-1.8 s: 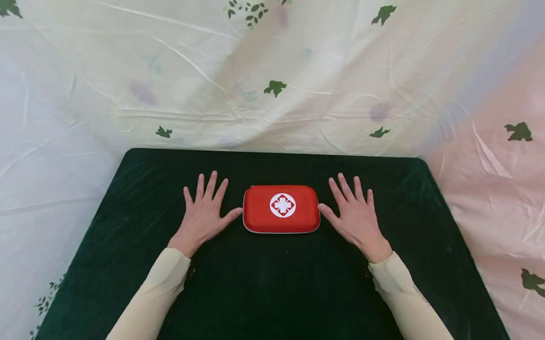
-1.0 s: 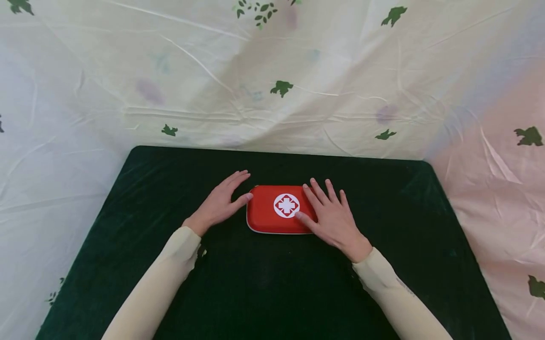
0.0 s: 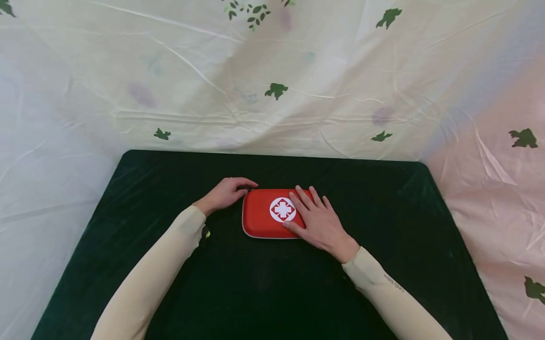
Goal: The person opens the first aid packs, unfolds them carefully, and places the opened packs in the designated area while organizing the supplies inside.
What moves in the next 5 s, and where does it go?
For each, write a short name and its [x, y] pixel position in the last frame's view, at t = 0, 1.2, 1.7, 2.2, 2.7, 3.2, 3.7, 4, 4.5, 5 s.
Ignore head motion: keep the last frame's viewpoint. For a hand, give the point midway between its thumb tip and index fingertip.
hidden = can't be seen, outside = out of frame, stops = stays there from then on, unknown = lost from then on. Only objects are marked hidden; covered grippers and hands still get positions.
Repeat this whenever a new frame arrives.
left hand: [253, 188] [250, 190] [245, 191] [241, 194] [237, 201] [237, 209] [238, 217] [238, 220] [239, 223] [239, 227]

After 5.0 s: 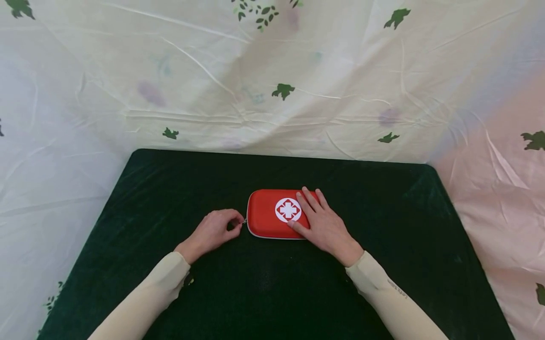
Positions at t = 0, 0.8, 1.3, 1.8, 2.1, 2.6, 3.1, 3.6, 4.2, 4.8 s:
left hand: [244, 226] [245, 232] [247, 229] [248, 227] [250, 221] [253, 203] [260, 189] [268, 185] stops
right hand: [294, 209] [294, 208] [294, 204] [291, 202] [294, 203] [301, 211] [304, 218] [305, 225] [308, 226] [297, 219]

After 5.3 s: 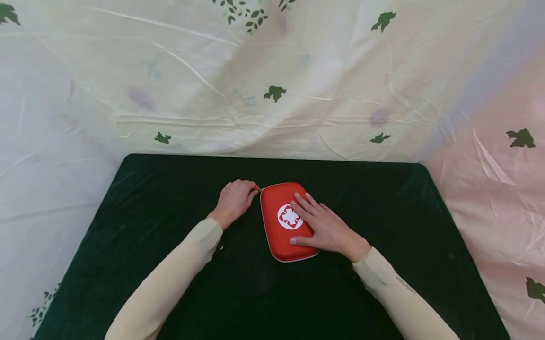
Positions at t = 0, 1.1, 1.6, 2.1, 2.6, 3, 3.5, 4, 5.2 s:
left hand: [259, 191] [257, 207] [258, 213] [259, 218] [260, 223] [262, 222] [263, 215] [259, 213] [257, 228]

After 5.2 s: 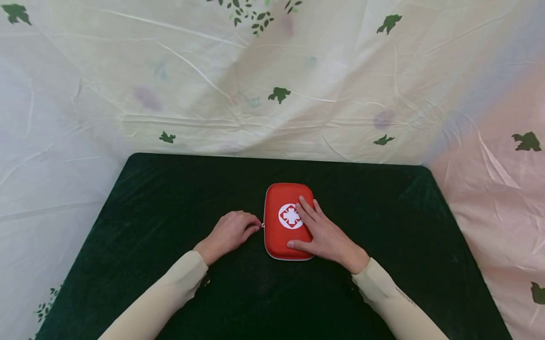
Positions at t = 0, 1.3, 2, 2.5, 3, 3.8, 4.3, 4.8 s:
left hand: [260, 228] [261, 240] [266, 231] [265, 213] [265, 199] [263, 203] [266, 200] [270, 198]
right hand: [293, 222] [293, 222] [295, 225] [298, 230] [300, 234] [299, 212] [302, 219] [304, 224]

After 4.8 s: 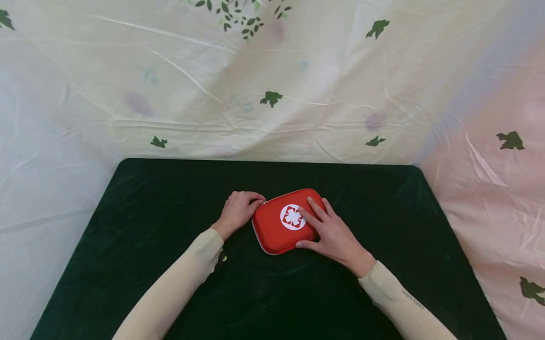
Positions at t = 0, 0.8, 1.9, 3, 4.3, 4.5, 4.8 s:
left hand: [264, 200] [259, 203] [252, 209] [249, 223] [252, 236] stops

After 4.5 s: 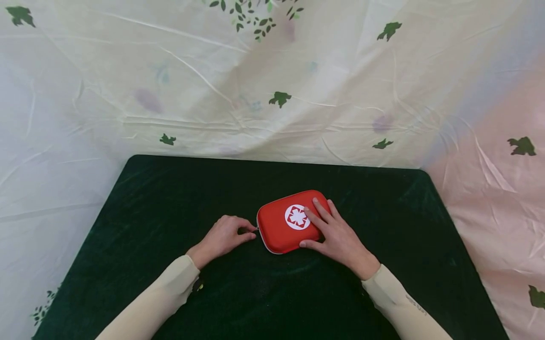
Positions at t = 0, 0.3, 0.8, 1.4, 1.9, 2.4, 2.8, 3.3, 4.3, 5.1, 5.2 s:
left hand: [257, 234] [257, 236] [259, 242] [262, 250] [264, 256] [272, 263] [279, 264] [280, 264] [272, 206] stops

